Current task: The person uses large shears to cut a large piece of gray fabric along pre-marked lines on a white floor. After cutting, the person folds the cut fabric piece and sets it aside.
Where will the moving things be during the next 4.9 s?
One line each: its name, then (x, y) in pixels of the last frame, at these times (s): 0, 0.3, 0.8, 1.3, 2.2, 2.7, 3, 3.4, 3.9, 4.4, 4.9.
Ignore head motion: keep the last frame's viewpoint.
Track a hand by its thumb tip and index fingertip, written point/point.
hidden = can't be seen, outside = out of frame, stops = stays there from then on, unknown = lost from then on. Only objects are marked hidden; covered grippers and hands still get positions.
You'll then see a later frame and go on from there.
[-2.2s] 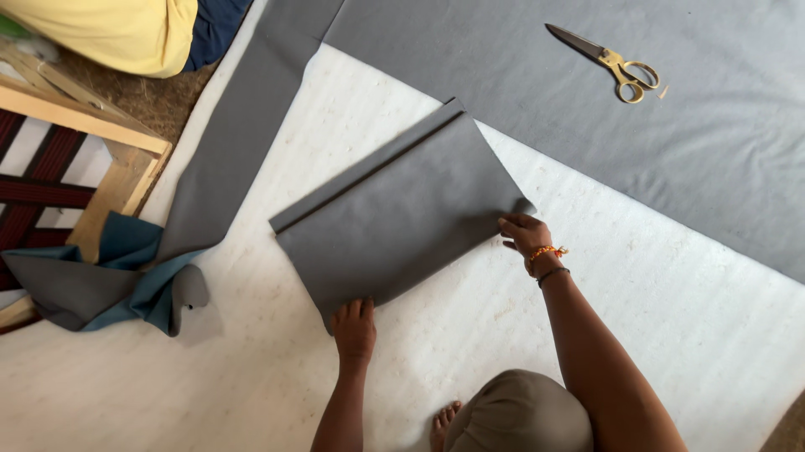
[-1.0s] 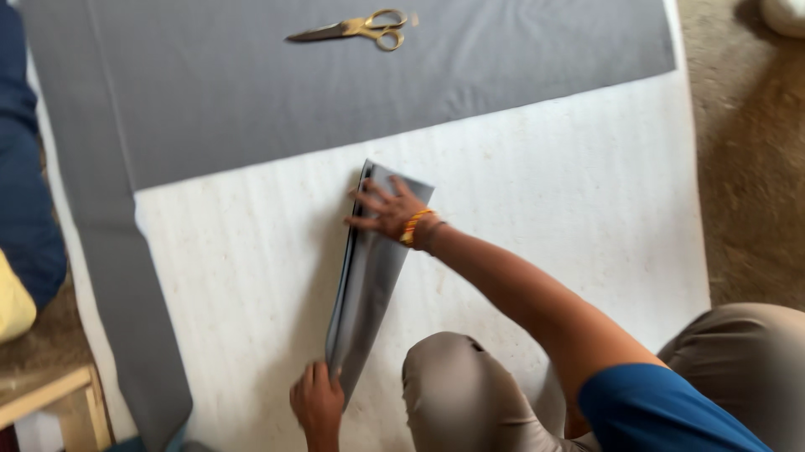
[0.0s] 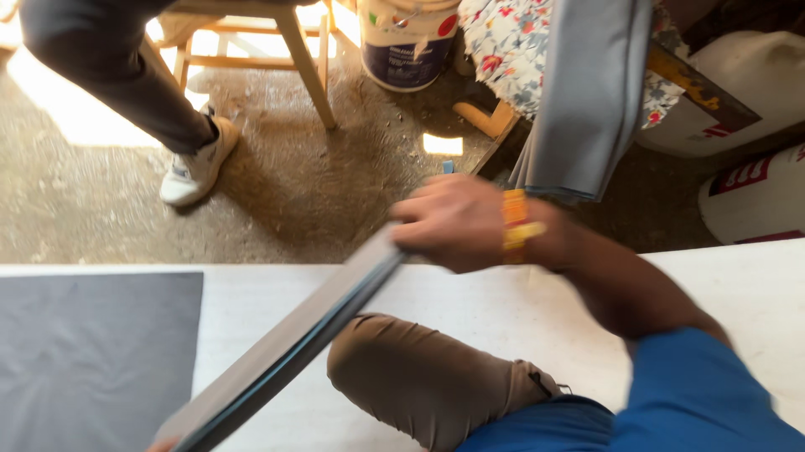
gray fabric piece with teal backing: (289, 343) (566, 164) (629, 33) (613, 103) hidden hidden hidden hidden hidden hidden hidden
gray fabric panel with teal backing: (94, 358) (94, 358) (94, 358) (94, 358) (94, 358) (94, 358) (94, 358) (94, 358) outside outside outside
left hand: (220, 424)/(206, 411) (329, 185)/(320, 165) (321, 248)/(305, 230) outside outside outside outside outside outside outside outside
right hand: (415, 255)/(420, 247) (672, 174)/(645, 162) (585, 148)/(578, 138) (508, 160)/(511, 154) (259, 324)/(263, 314) outside (45, 447)/(45, 442) (86, 294)/(89, 289) outside outside outside

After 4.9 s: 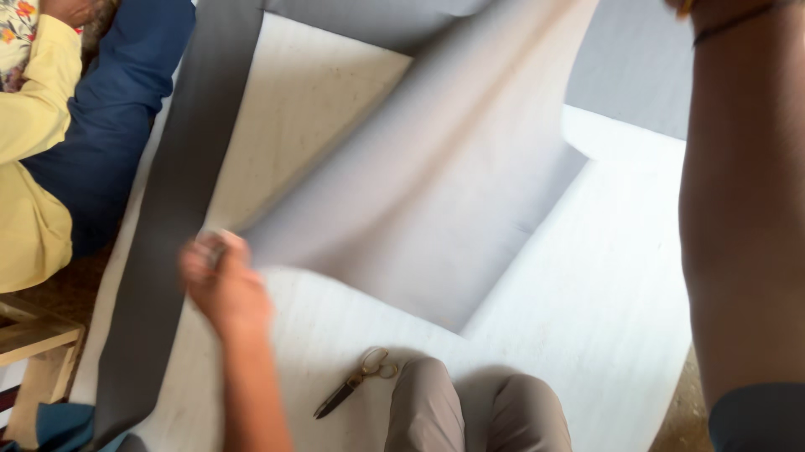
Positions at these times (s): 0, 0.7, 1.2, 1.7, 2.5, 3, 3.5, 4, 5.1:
gray fabric panel with teal backing: (440, 201) (399, 239) (393, 257) (408, 285) (383, 282) (394, 258) (396, 259) (404, 253) (408, 267)
left hand: (232, 239)/(212, 238) (317, 381)/(309, 377) (327, 376)/(319, 375) (346, 451)/outside (262, 337)/(261, 334) (332, 361)/(329, 365) (335, 364)/(325, 369) (335, 357)/(324, 360) (328, 391)/(321, 396)
right hand: outside/(617, 2) (553, 303)/(548, 304) (532, 314)/(535, 313) (567, 349)/(566, 348) (518, 245)/(523, 225) (509, 287)/(519, 283) (510, 283)/(516, 281) (511, 287)/(519, 281) (538, 303)/(540, 294)

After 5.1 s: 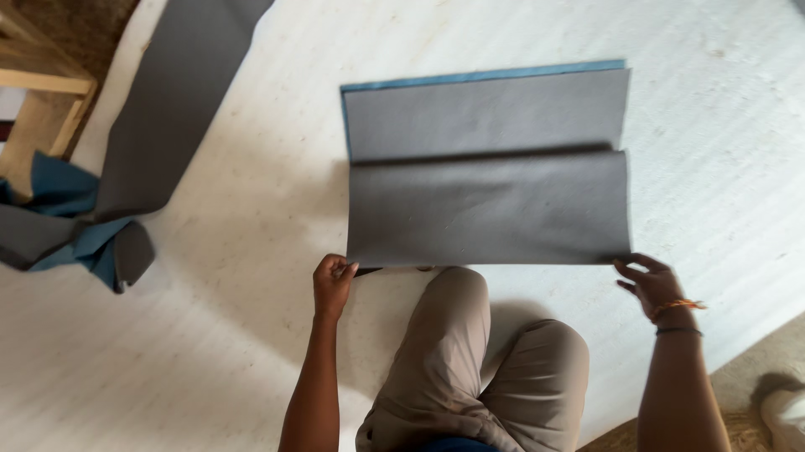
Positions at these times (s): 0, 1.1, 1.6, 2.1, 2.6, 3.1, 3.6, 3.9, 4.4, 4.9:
gray fabric panel with teal backing: (488, 169) (477, 189) (482, 131) (472, 136) (545, 323) outside outside outside outside hidden
left hand: (357, 263)/(348, 265) (351, 274)/(352, 271) (346, 118)/(311, 91) (372, 143)/(354, 151) (483, 313)/(490, 272) outside (591, 355)/(585, 338) (567, 360)/(559, 332) (548, 359)/(540, 336) (459, 377)/(458, 348)
right hand: (617, 265)/(618, 256) (616, 280)/(613, 278) (651, 144)/(653, 136) (513, 298)/(515, 295) (494, 443)/(571, 377) outside outside outside outside outside

